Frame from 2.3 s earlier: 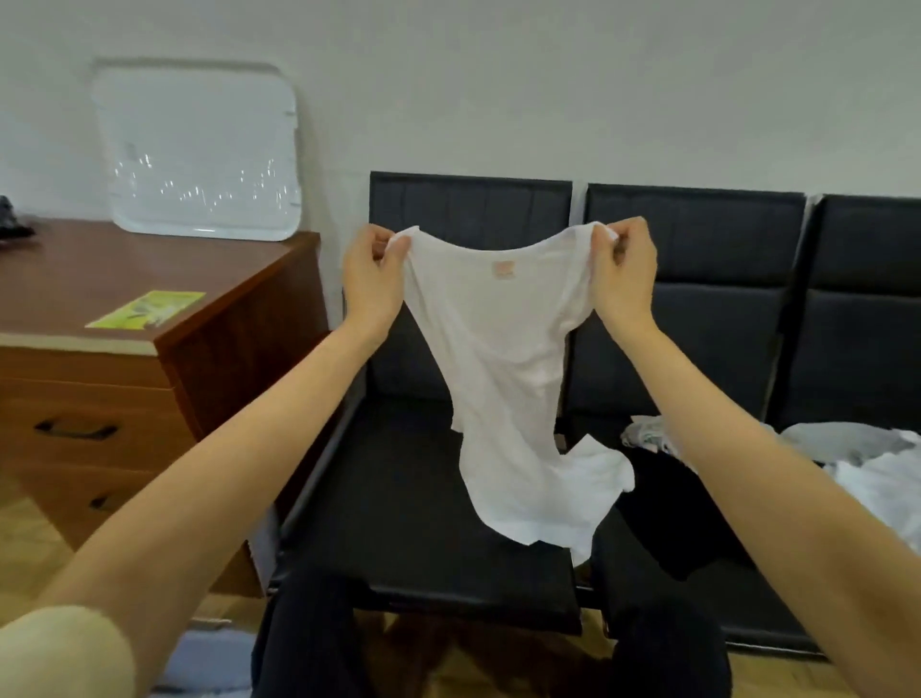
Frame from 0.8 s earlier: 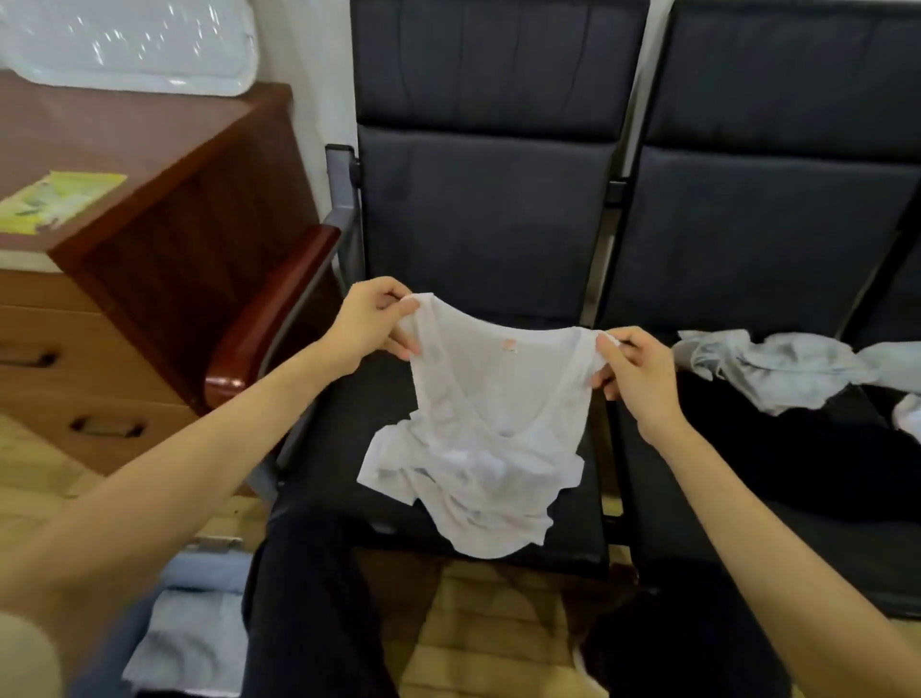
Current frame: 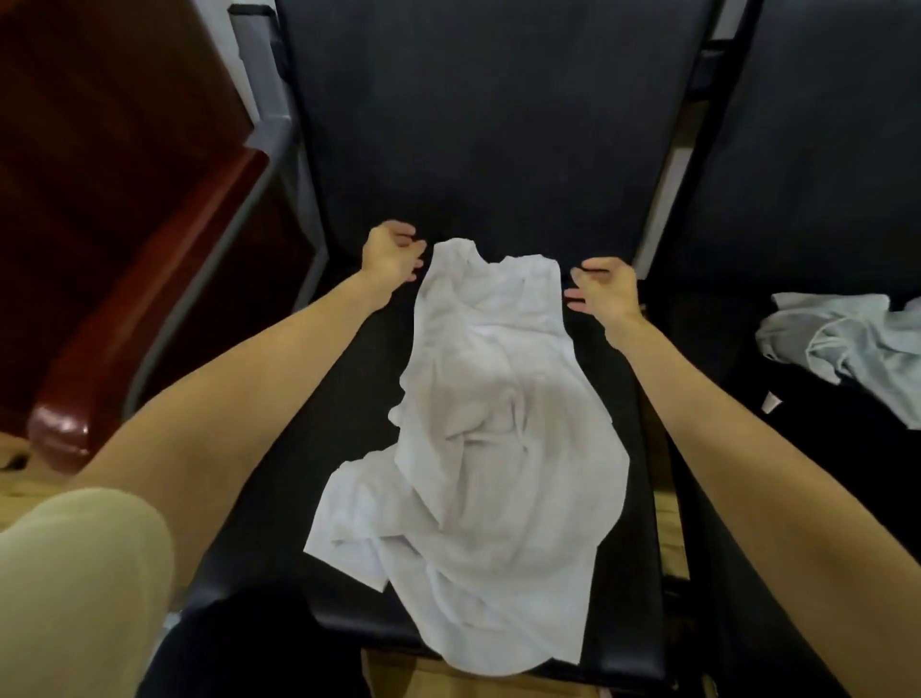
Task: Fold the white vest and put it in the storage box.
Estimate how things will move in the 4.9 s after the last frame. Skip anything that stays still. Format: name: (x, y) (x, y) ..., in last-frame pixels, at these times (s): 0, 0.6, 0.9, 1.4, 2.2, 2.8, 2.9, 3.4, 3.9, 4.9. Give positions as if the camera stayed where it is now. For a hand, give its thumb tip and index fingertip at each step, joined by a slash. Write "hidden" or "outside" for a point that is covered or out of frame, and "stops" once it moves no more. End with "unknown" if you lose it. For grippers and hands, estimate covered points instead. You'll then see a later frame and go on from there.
white vest: (489, 446) (492, 449) (492, 447) (481, 430) (482, 441) (482, 503) (479, 518) (479, 549) (483, 531) (480, 473)
left hand: (421, 246)/(413, 236) (411, 405)/(392, 413) (383, 379)/(377, 386) (338, 316)/(319, 309) (328, 542)/(328, 534) (232, 522)/(258, 559) (233, 564)/(231, 561) (229, 682)/(237, 675) (277, 604)/(266, 637) (452, 248)/(455, 223)
right hand: (574, 274)/(582, 266) (587, 408)/(602, 429) (605, 385)/(616, 387) (627, 340)/(652, 322) (551, 563)/(582, 581) (679, 580)/(703, 577) (694, 624)/(713, 619) outside (619, 670)/(652, 613) (537, 294)/(529, 261)

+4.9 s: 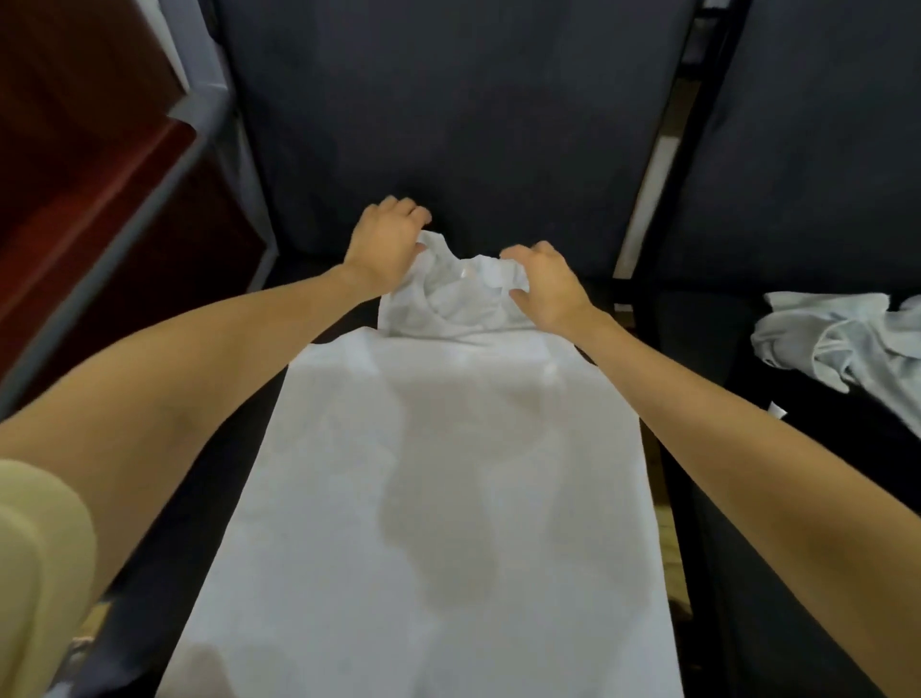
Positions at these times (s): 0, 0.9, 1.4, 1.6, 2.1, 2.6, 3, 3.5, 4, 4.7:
white vest: (453, 496) (458, 445) (447, 544) (443, 545) (446, 531) (444, 569) (445, 595) (446, 580) outside outside
left hand: (419, 241)/(422, 213) (393, 120)/(389, 124) (350, 346)/(342, 346) (345, 501)/(342, 493) (366, 497)/(338, 500) (324, 530)/(324, 542) (243, 686)/(213, 662) outside outside outside
right hand: (515, 293)/(506, 257) (549, 165)/(539, 177) (565, 341)/(543, 346) (554, 510)/(518, 495) (511, 514)/(534, 523) (539, 535)/(541, 542) outside outside outside outside

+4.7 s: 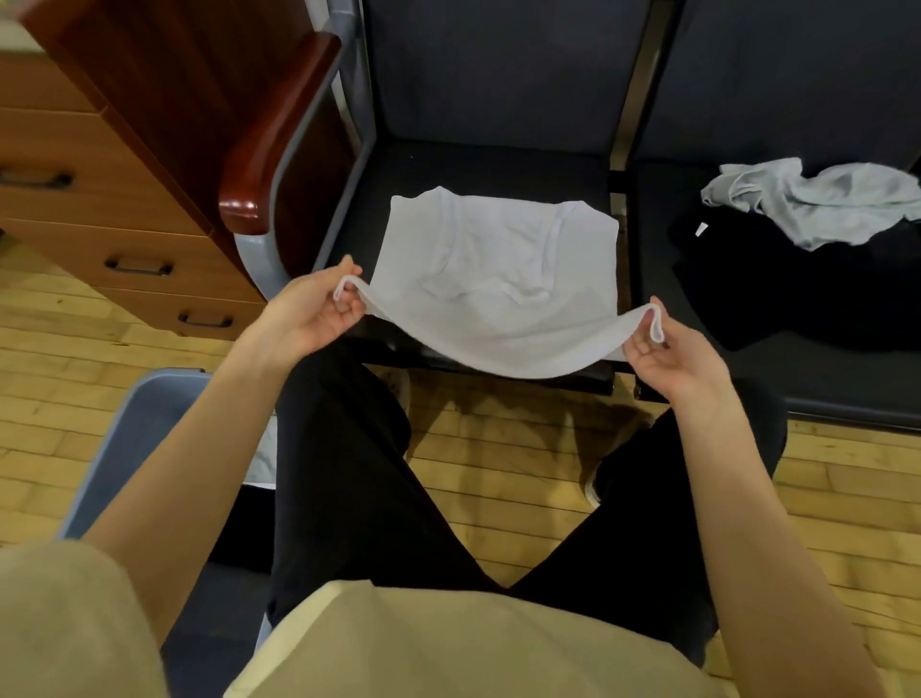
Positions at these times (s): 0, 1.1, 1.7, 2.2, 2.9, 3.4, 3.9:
white vest: (497, 288) (503, 254) (497, 256) (499, 251) (513, 274) (488, 270) (495, 267)
left hand: (354, 260)/(358, 271) (402, 187)/(380, 181) (526, 248)/(524, 233) (596, 306)/(593, 306) (539, 343)/(536, 341) (466, 309)/(466, 314) (521, 343)/(510, 326)
right hand: (647, 311)/(640, 302) (588, 215)/(617, 184) (579, 220)/(592, 201) (583, 226)/(602, 223) (637, 270)/(637, 257) (554, 230)/(566, 235) (590, 276)/(612, 263)

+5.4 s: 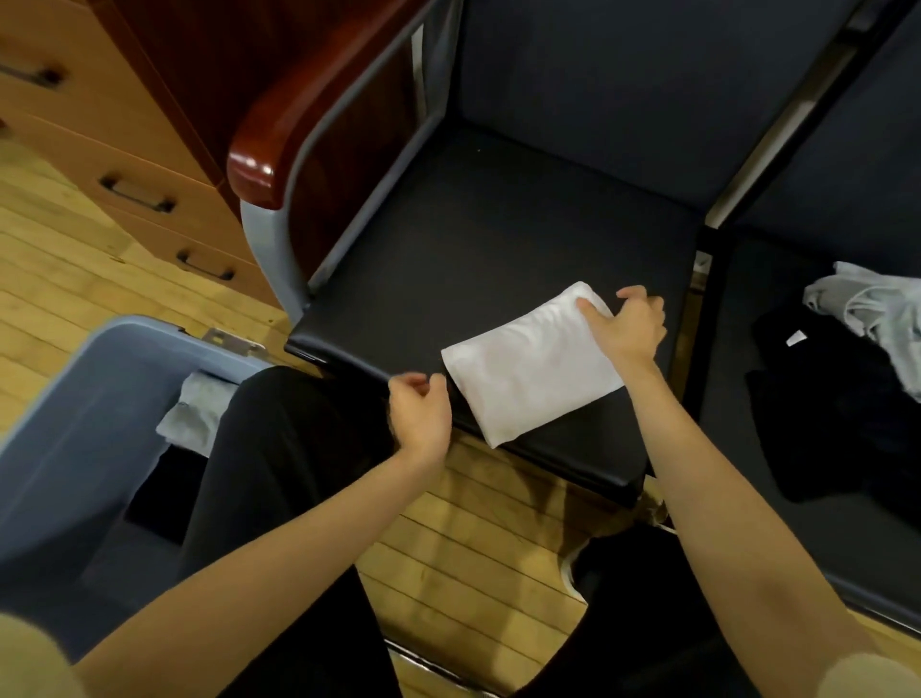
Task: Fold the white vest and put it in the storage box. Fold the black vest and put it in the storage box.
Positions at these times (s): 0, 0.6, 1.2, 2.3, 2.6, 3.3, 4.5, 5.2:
white vest: (535, 367) (513, 410) (243, 308) (163, 506) (163, 497) (186, 502) stops
left hand: (432, 376)/(424, 379) (440, 388)/(451, 400) (78, 249)/(107, 266) (93, 474)/(104, 477) (92, 454)/(101, 445) (105, 338)/(77, 268) (807, 444)/(836, 389) (813, 434)/(813, 436)
right hand: (583, 300)/(617, 295) (571, 368)/(595, 372) (310, 256)/(356, 239) (197, 510)/(230, 492) (201, 502)/(235, 475) (178, 325)/(228, 241) (882, 459)/outside outside

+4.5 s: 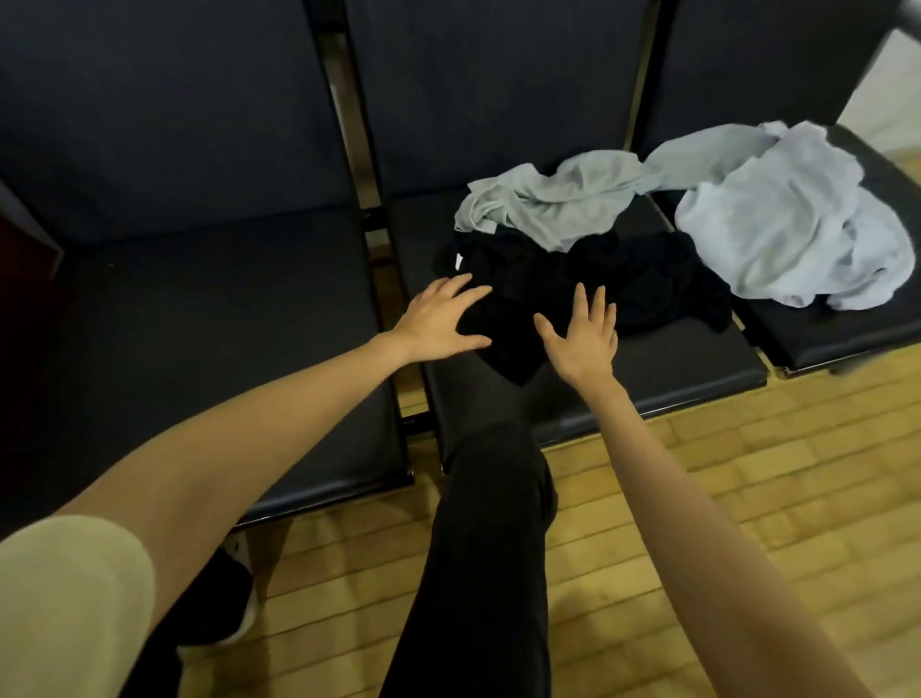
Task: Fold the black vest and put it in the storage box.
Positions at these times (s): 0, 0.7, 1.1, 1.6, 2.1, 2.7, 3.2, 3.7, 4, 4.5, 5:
black vest: (648, 281) (649, 288) (576, 264) (295, 248) (33, 351) (102, 377) (209, 435) (236, 443) (205, 441) (216, 446) (172, 440)
left hand: (489, 339)/(487, 285) (495, 327)/(498, 328) (534, 265)/(527, 181) (241, 201)/(272, 168) outside outside outside (34, 463)/(30, 467) (14, 474)/(15, 472) (14, 491)/(14, 491) outside
right hand: (538, 315)/(582, 285) (630, 265)/(648, 260) (699, 123)/(672, 107) outside (102, 152)/(129, 138) (220, 246)/(202, 242) (180, 526)/(196, 489) (155, 374)/(149, 348) (96, 326)/(97, 318) (117, 398)/(125, 366) (141, 362)/(146, 355)

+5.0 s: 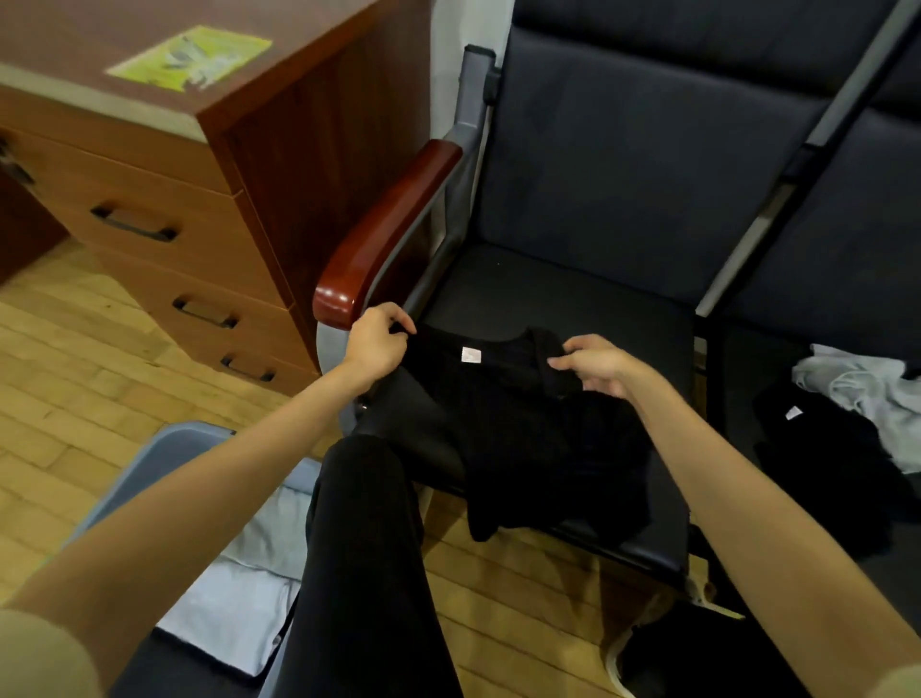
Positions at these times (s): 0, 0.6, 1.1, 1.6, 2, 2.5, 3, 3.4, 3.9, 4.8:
black vest: (540, 432) (591, 419) (736, 476) hidden (889, 471) (634, 430) (603, 399) (579, 407) (567, 418) (564, 413)
left hand: (395, 335)/(412, 329) (477, 223)/(496, 215) (590, 94)/(611, 46) unknown
right hand: (546, 363)/(547, 358) (692, 372)/(663, 331) outside unknown

